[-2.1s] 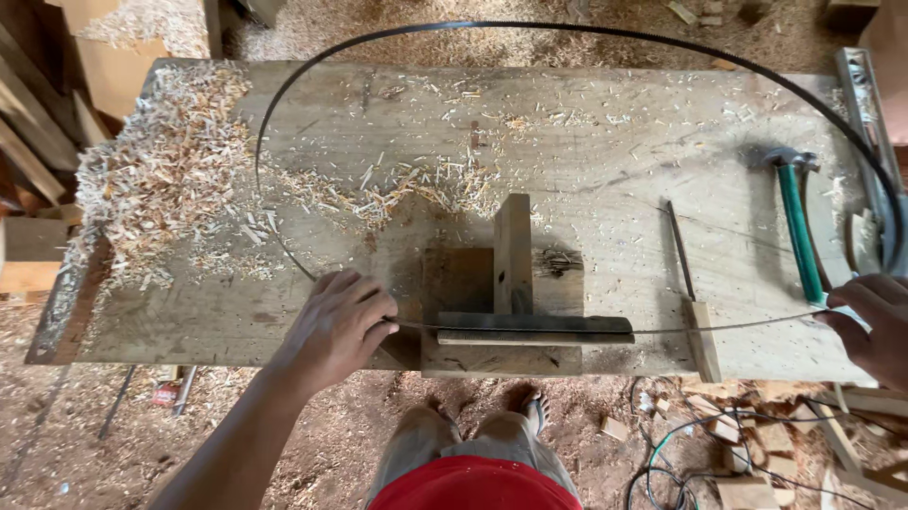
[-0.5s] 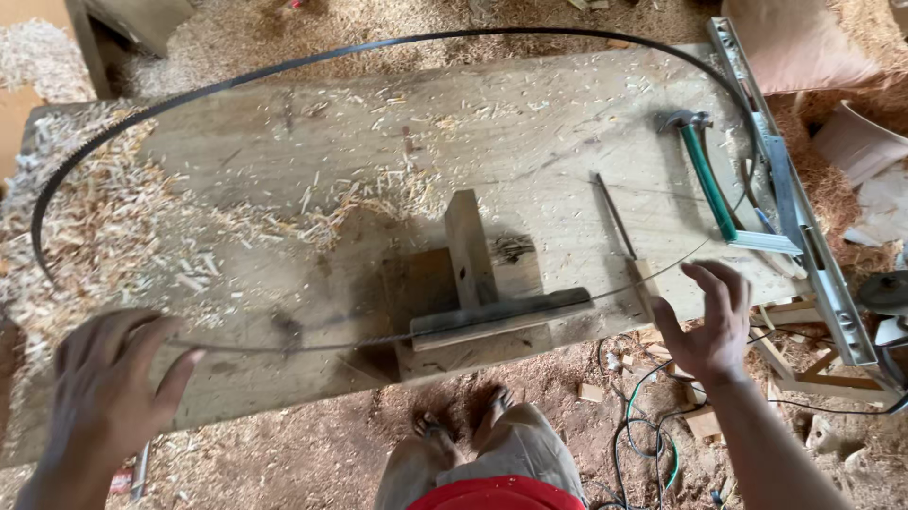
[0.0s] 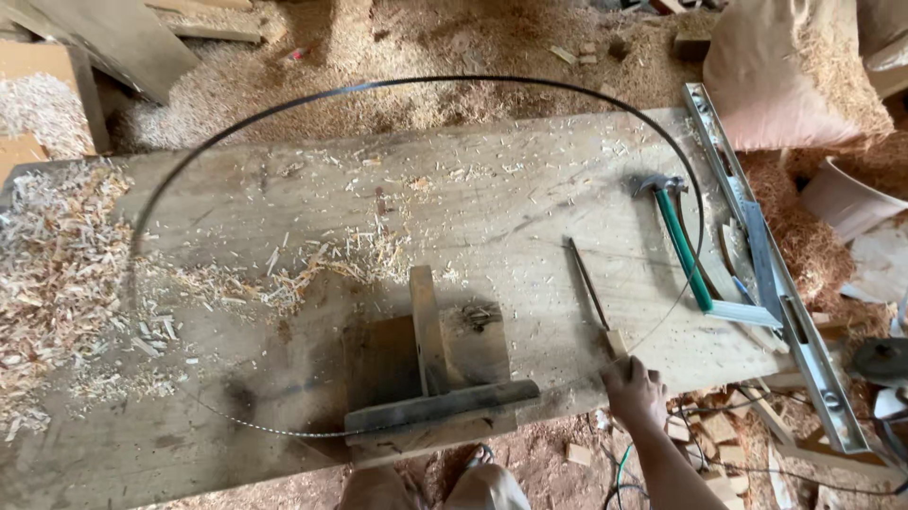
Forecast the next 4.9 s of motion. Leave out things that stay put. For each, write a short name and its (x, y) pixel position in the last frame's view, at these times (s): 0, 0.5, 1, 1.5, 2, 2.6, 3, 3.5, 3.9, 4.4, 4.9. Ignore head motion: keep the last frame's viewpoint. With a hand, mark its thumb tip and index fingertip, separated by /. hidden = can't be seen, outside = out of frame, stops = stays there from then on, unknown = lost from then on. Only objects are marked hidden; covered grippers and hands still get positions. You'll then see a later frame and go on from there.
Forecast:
metal file with wooden handle: (604, 326) (625, 429) outside outside (385, 468) outside (380, 459) (384, 485) outside (388, 457) (391, 505)
right hand: (606, 370)/(638, 357) (603, 484)/(612, 490) outside outside outside outside outside outside outside outside outside

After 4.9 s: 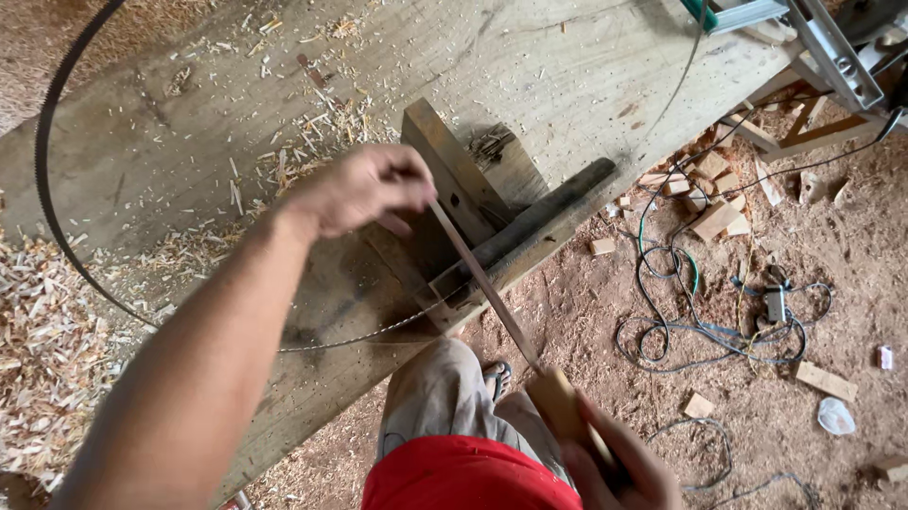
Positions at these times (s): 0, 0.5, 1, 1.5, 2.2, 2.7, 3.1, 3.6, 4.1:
metal file with wooden handle: (524, 347) (560, 388) (502, 301) (507, 321) (535, 351) (569, 401) (483, 267) (553, 367) (574, 371)
left hand: (425, 195)/(426, 198) (470, 250)/(467, 248) (401, 140)/(407, 144) (411, 168)/(413, 171) (436, 198)/(435, 202) (480, 264)/(475, 260) (382, 111)/(383, 118) (465, 226)/(460, 228) (477, 222)/(471, 229)
right hand: (572, 453)/(585, 408) (615, 486)/(631, 443) (552, 405)/(565, 359) (560, 426)/(572, 383) (581, 448)/(594, 402) (627, 486)/(643, 442) (537, 384)/(549, 337) (598, 457)/(614, 414) (625, 477)/(643, 435)

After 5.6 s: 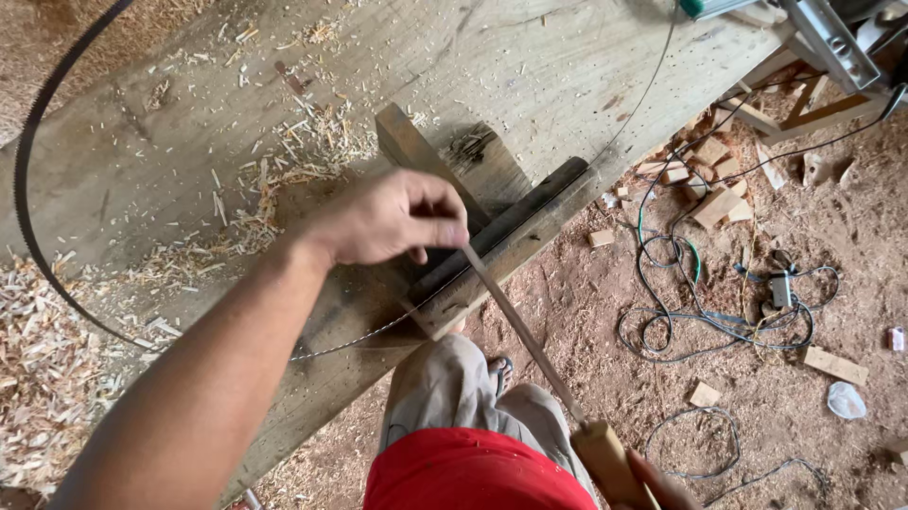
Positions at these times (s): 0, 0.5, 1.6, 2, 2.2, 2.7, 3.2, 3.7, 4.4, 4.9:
metal file with wooden handle: (560, 387) (488, 289) (557, 390) (507, 294) (565, 366) (485, 262) (538, 348) (570, 367) (504, 284) (503, 283)
left hand: (456, 239)/(454, 242) (386, 136)/(389, 138) (467, 247)/(462, 246) (399, 139)/(404, 146) (460, 212)/(458, 217) (377, 110)/(379, 116) (439, 202)/(438, 207) (471, 216)/(468, 219) (394, 136)/(398, 141) (391, 132)/(395, 140)
right hand: (615, 483)/(629, 440) (541, 403)/(554, 356) (608, 483)/(621, 442) (566, 414)/(579, 367) (615, 469)/(632, 422) (544, 376)/(554, 331) (584, 444)/(598, 403) (617, 459)/(632, 417) (554, 380)/(571, 333) (548, 375)/(563, 332)

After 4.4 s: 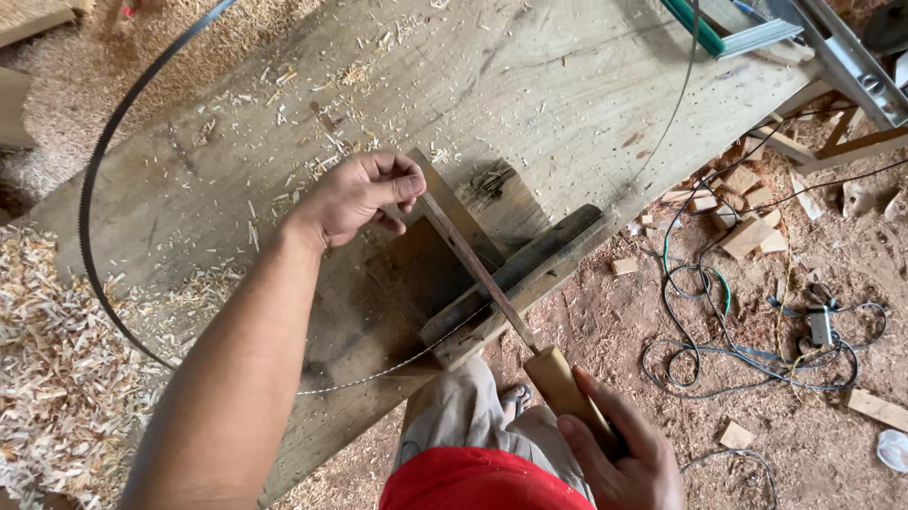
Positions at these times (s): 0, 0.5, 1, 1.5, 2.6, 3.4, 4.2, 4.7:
metal file with wooden handle: (518, 326) (517, 325) (561, 373) (532, 336) (570, 363) (585, 389) (576, 396) (587, 385)
left hand: (416, 183)/(420, 186) (413, 180)/(417, 186) (461, 224)/(459, 229) (440, 192)/(440, 198) (466, 215)/(464, 219) (485, 242)/(483, 248) (476, 248)/(480, 246) (483, 233)/(481, 237)
right hand: (566, 425)/(584, 377) (561, 418)/(577, 375) (624, 489)/(641, 449) (581, 443)/(594, 399) (633, 474)/(647, 427) (646, 491)/(660, 445) (618, 464)/(627, 422) (650, 490)/(661, 446)

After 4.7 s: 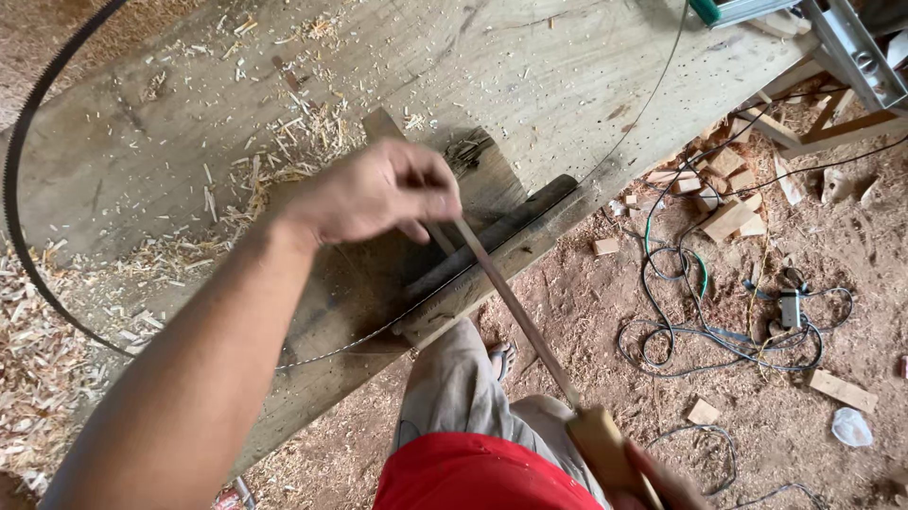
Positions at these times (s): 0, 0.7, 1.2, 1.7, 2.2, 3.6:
metal file with wooden handle: (558, 373) (552, 355) (484, 271) (557, 390) (537, 334) (502, 268)
left hand: (450, 209)/(449, 214) (444, 190)/(444, 196) (378, 117)/(384, 121) (467, 247)/(465, 244) (417, 164)/(424, 169) (394, 110)/(398, 117)
right hand: (616, 476)/(630, 432) (612, 470)/(624, 426) (548, 388)/(555, 350) (611, 470)/(623, 427) (602, 452)/(615, 402) (566, 387)/(574, 342)

